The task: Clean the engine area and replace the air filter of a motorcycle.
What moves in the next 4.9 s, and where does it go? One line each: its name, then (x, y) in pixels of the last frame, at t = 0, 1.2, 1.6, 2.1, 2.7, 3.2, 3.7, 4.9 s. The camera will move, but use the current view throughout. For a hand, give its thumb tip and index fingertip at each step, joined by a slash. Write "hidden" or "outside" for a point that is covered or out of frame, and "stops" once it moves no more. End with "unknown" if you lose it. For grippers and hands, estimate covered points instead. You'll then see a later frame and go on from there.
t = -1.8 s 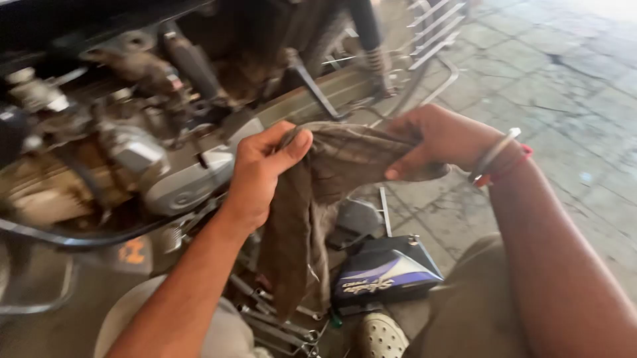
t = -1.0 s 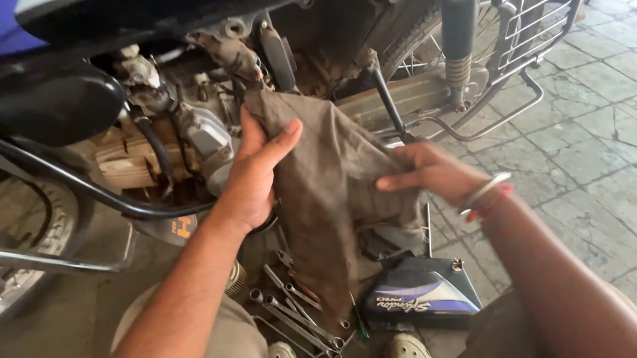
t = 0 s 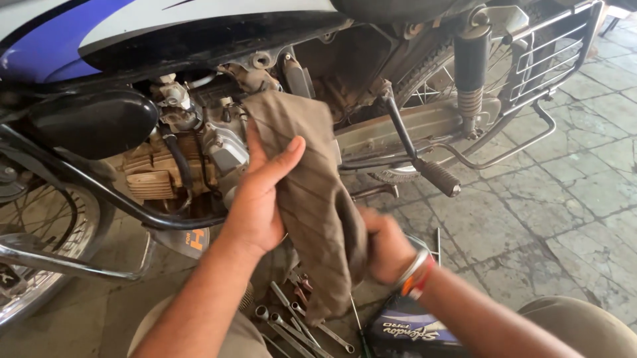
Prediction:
brown cleaning rag: (314, 199) (342, 187) (387, 208) (345, 273) (423, 244) (459, 120) (369, 100) (347, 120)
left hand: (292, 143)/(268, 109) (224, 180)/(214, 157) (220, 123)/(229, 129) (217, 130)/(223, 138) (452, 338)/(425, 284) (314, 243)/(292, 232) (308, 248)/(283, 231) (303, 243)/(276, 227)
right hand: (351, 219)/(327, 214) (486, 172)/(491, 154) (470, 188)/(438, 162) (434, 177)/(420, 150) (450, 151)/(448, 127) (397, 146)/(398, 124) (339, 148)/(347, 135) (341, 157)/(339, 139)

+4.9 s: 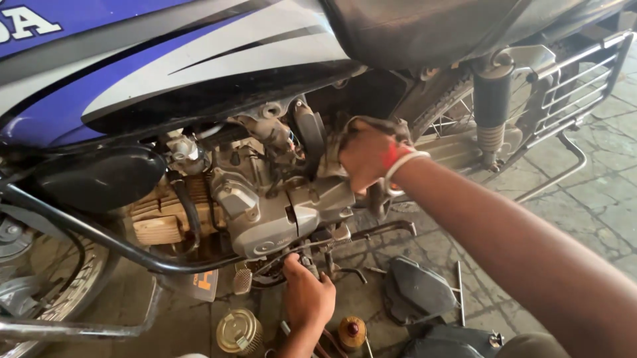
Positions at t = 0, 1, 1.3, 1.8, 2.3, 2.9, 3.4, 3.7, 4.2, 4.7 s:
brown cleaning rag: (366, 149) (340, 139) (338, 141) (406, 211) (364, 137) (346, 146) (359, 152) (369, 212) (365, 150) (337, 164)
right hand: (361, 187)/(358, 168) (363, 184)/(353, 167) (358, 171)/(344, 157) (401, 199)/(390, 174) (357, 171)/(355, 143) (329, 174)/(340, 156) (339, 172)/(349, 160) (366, 211)/(365, 203) (351, 191)/(362, 137) (333, 178)/(342, 162)

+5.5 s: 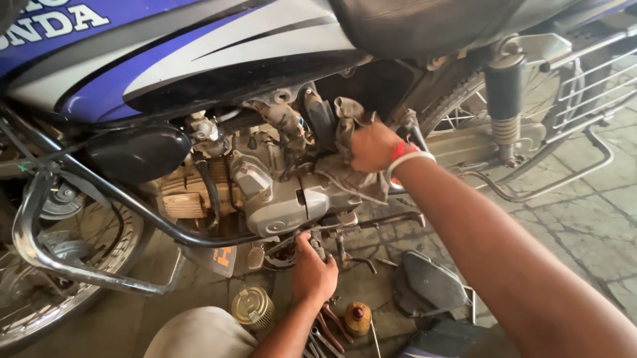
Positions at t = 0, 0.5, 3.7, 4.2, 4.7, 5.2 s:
brown cleaning rag: (350, 149) (341, 130) (367, 127) (314, 138) (334, 155) (322, 140)
left hand: (330, 254)/(309, 234) (334, 250)/(313, 232) (274, 331)/(246, 323) (342, 276)/(320, 270) (348, 278)/(334, 276) (338, 273)/(333, 279)
right hand: (357, 161)/(368, 157) (336, 141)/(332, 118) (362, 128)/(368, 118) (316, 109)/(311, 105) (335, 128)/(344, 151) (330, 102)/(317, 100)

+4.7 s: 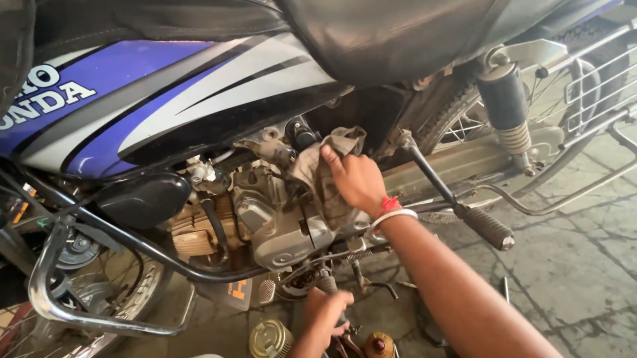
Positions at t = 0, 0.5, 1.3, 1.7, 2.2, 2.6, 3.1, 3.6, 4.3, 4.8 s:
brown cleaning rag: (328, 174) (317, 159) (347, 155) (372, 109) (364, 127) (364, 112) (368, 129) (366, 117) (370, 120) (379, 120)
left hand: (349, 298)/(336, 295) (340, 292)/(336, 297) (337, 281)/(335, 290) (322, 302)/(325, 291) (352, 284)/(340, 289) (352, 285)/(344, 291) (354, 283)/(343, 291) (355, 280)/(345, 285) stops
right hand: (326, 149)/(340, 169) (322, 122)/(312, 120) (349, 139)/(353, 146) (351, 124)/(355, 106) (357, 151)/(360, 137) (352, 133)/(352, 109) (362, 156)/(364, 142) (354, 154)/(365, 132) (356, 154)/(376, 118) (360, 157)/(392, 129)

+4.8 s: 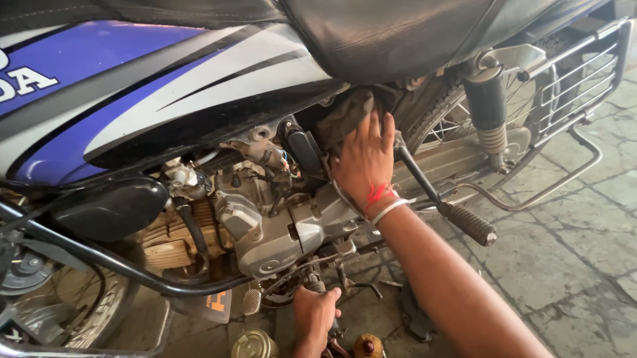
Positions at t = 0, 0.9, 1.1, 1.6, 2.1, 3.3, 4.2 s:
brown cleaning rag: (346, 121) (356, 126) (349, 122) (340, 118) (320, 116) (335, 118) (326, 115)
right hand: (331, 160)/(360, 130) (346, 157)/(367, 106) (342, 146)/(363, 93) (331, 145)/(350, 95) (308, 141)/(312, 105) (344, 135)/(339, 95) (365, 88)/(342, 74)

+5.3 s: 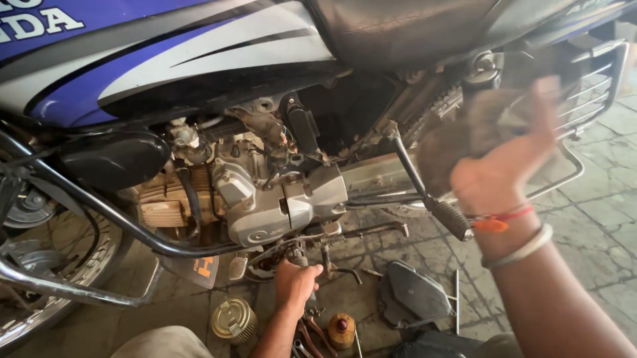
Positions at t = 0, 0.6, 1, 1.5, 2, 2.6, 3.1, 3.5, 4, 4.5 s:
brown cleaning rag: (473, 139) (350, 148) (353, 152) (405, 180) (340, 140) (340, 142) (342, 139) (332, 134) (340, 143) (346, 158)
right hand: (551, 84)/(534, 74) (329, 169)/(324, 147) (330, 172)/(326, 163) (411, 143)/(409, 142) (328, 195)/(343, 176) (329, 191)/(333, 165) (323, 183)/(341, 164) (311, 182)/(336, 159) (318, 182)/(329, 164) (322, 145)/(320, 132)

